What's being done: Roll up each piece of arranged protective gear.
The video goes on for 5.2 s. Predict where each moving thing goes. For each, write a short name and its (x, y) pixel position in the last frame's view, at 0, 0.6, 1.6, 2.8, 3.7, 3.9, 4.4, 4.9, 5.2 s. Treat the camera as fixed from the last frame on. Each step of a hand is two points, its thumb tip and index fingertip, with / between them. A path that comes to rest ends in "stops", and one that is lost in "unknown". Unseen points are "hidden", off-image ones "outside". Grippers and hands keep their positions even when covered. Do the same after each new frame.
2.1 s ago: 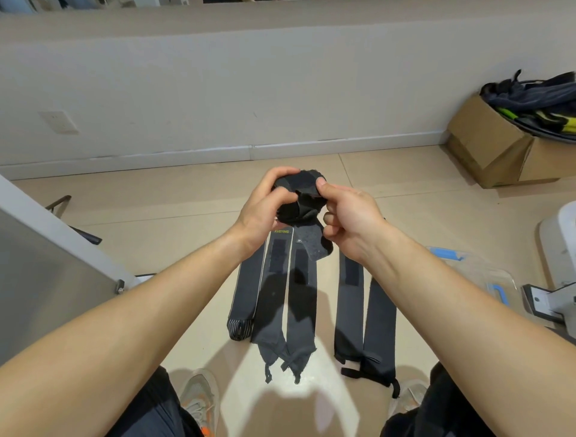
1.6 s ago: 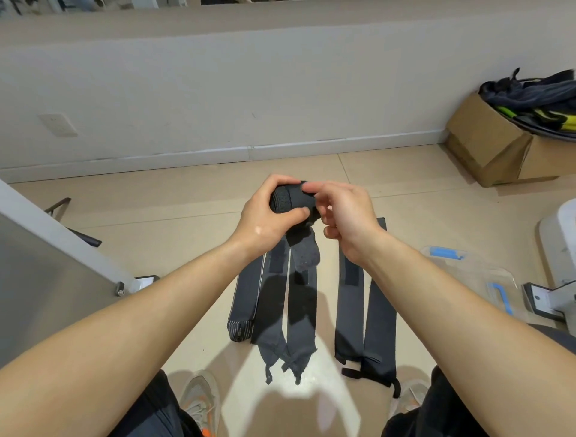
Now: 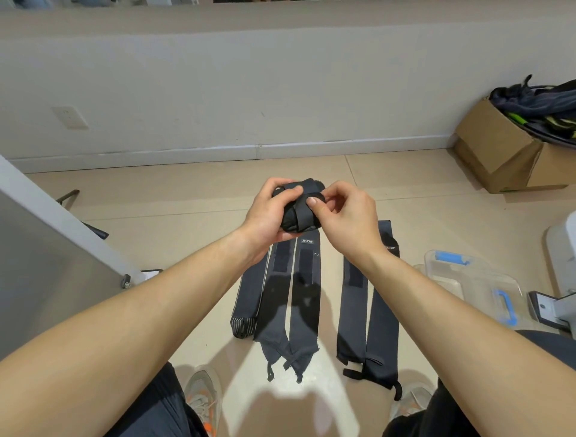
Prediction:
black rolled wrist wrap: (301, 205) (289, 216) (223, 294) (208, 285) stops
black wrist wrap with grey edging and striped end: (250, 290) (250, 290) (250, 290) (250, 290) (234, 249) (226, 250) (204, 259) (262, 222) (292, 244)
left hand: (300, 188)/(299, 185) (296, 192)/(282, 202) (198, 288)/(202, 288) (220, 287)/(222, 286) (239, 289)/(238, 295) (239, 275)/(239, 281) (233, 212)/(241, 219) (242, 153)/(248, 144) (275, 188)/(279, 163)
right hand: (310, 199)/(319, 203) (295, 197)/(294, 192) (223, 273)/(226, 278) (257, 288)/(257, 288) (262, 308)/(256, 288) (267, 294)/(253, 277) (256, 221)/(246, 213) (284, 177)/(277, 175) (310, 194)/(313, 173)

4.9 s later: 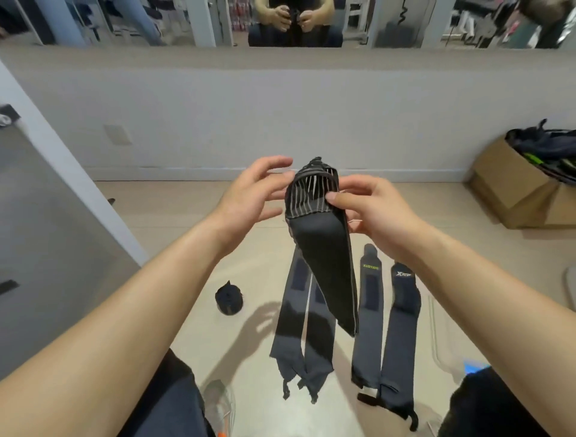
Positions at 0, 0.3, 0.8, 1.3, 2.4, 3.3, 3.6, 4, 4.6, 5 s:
black wrist wrap with grey edging and striped end: (320, 230) (337, 253) (344, 250) (340, 259) (344, 267) (335, 253) (338, 255) (340, 250) (335, 257) (332, 258)
left hand: (296, 174)/(297, 167) (317, 206)/(321, 184) (322, 210)/(327, 206) (317, 202)/(324, 204) (329, 219)/(332, 211) (328, 207)/(326, 210) (331, 208)/(325, 198) (330, 205)/(338, 201) (326, 214)/(324, 207) (328, 218)/(328, 218)
right hand: (326, 197)/(321, 194) (347, 212)/(350, 195) (347, 213)/(342, 213) (348, 223)/(334, 221) (339, 224)/(344, 230) (341, 208)/(342, 201) (344, 207)/(348, 202) (347, 208)/(348, 200) (343, 213)/(346, 212) (339, 221)/(346, 212)

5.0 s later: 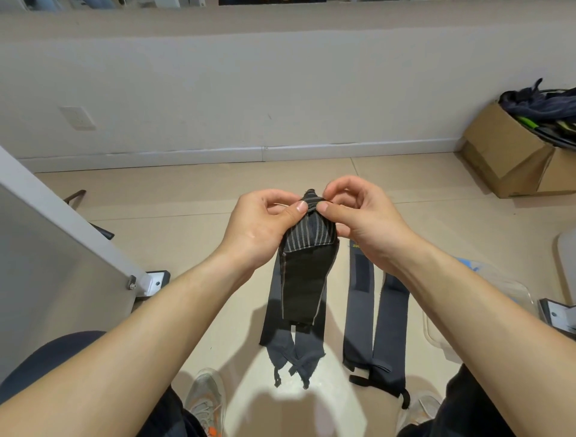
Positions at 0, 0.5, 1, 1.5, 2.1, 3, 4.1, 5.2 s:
black wrist wrap with grey edging and striped end: (307, 252) (313, 252) (308, 265) (304, 248) (312, 256) (308, 248) (312, 242) (306, 242)
left hand: (303, 205)/(304, 204) (303, 212)/(307, 201) (316, 226)/(307, 218) (298, 226)/(294, 200) (303, 214)/(303, 204) (308, 217)/(295, 204) (295, 205)/(293, 190) (305, 204)/(296, 198)
right hand: (316, 207)/(322, 197) (323, 209)/(327, 196) (326, 216)/(318, 218) (307, 213)/(308, 213) (313, 212)/(319, 203) (312, 219)/(315, 210) (310, 197)/(306, 189) (314, 196)/(309, 201)

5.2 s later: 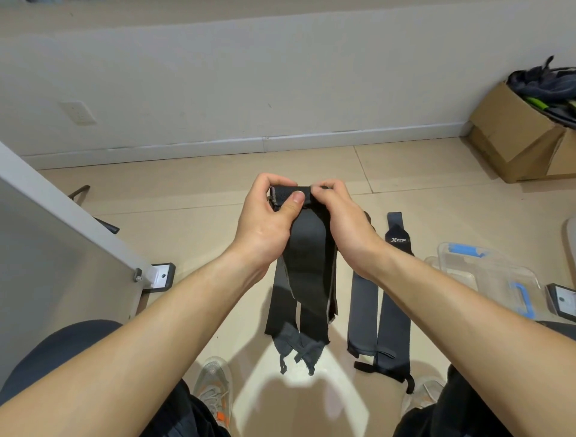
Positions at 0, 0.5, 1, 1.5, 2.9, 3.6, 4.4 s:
left hand: (304, 191)/(295, 185) (300, 180)/(307, 195) (304, 204)/(303, 192) (304, 192)/(303, 193) (308, 195)/(303, 186) (300, 198)/(299, 190) (295, 194)/(292, 191)
right hand: (313, 183)/(309, 189) (310, 185)/(310, 183) (310, 175)/(303, 190) (306, 191)/(303, 185) (315, 180)/(310, 184) (303, 195)/(305, 185) (304, 198)/(298, 184)

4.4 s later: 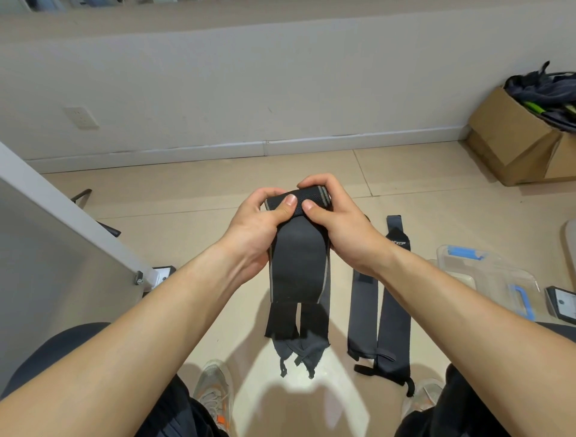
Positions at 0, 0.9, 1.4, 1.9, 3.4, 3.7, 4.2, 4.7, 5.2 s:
black wrist wrap with grey edging and striped end: (299, 232) (304, 232) (302, 232) (308, 232) (307, 218) (312, 222) (305, 218) (314, 236) (310, 233)
left hand: (295, 198)/(292, 195) (301, 197)/(290, 197) (299, 192)/(299, 200) (309, 211)/(298, 197) (314, 207)/(294, 191) (330, 243)/(310, 194) (326, 217)/(310, 179) (324, 271)/(316, 199) (329, 267)/(303, 185)
right hand: (303, 201)/(297, 187) (307, 187)/(304, 191) (307, 196)/(306, 187) (313, 182)/(313, 193) (312, 183)/(298, 204) (311, 193)/(295, 217) (306, 191)/(285, 220) (305, 208)/(300, 228) (299, 206)/(299, 222)

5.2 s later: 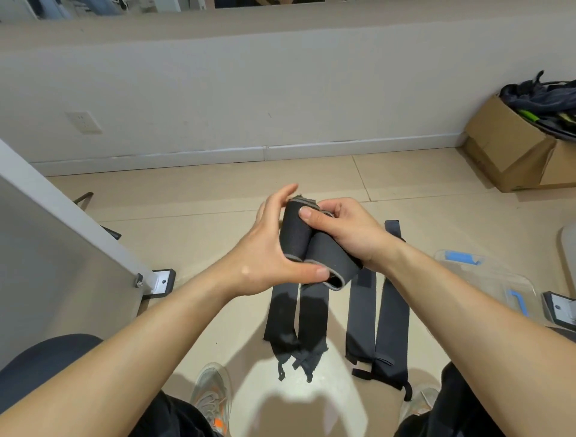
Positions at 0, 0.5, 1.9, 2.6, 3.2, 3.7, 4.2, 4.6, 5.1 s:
black wrist wrap with grey edging and striped end: (308, 236) (296, 216) (291, 229) (285, 217) (272, 204) (271, 198) (299, 212) (299, 215) (290, 219)
left hand: (326, 268)/(302, 190) (293, 208)/(282, 193) (297, 213)/(284, 203) (279, 195)/(288, 203) (263, 184)/(264, 194) (264, 181)/(253, 184) (299, 210)/(290, 196) (306, 225)/(300, 199) (286, 204)/(293, 215)
right hand: (297, 209)/(298, 225) (296, 208)/(291, 204) (304, 192)/(296, 217) (308, 199)/(302, 196) (294, 215)/(299, 222) (294, 218)/(302, 221) (319, 187)/(307, 203) (306, 196)/(298, 208) (298, 208)/(298, 195)

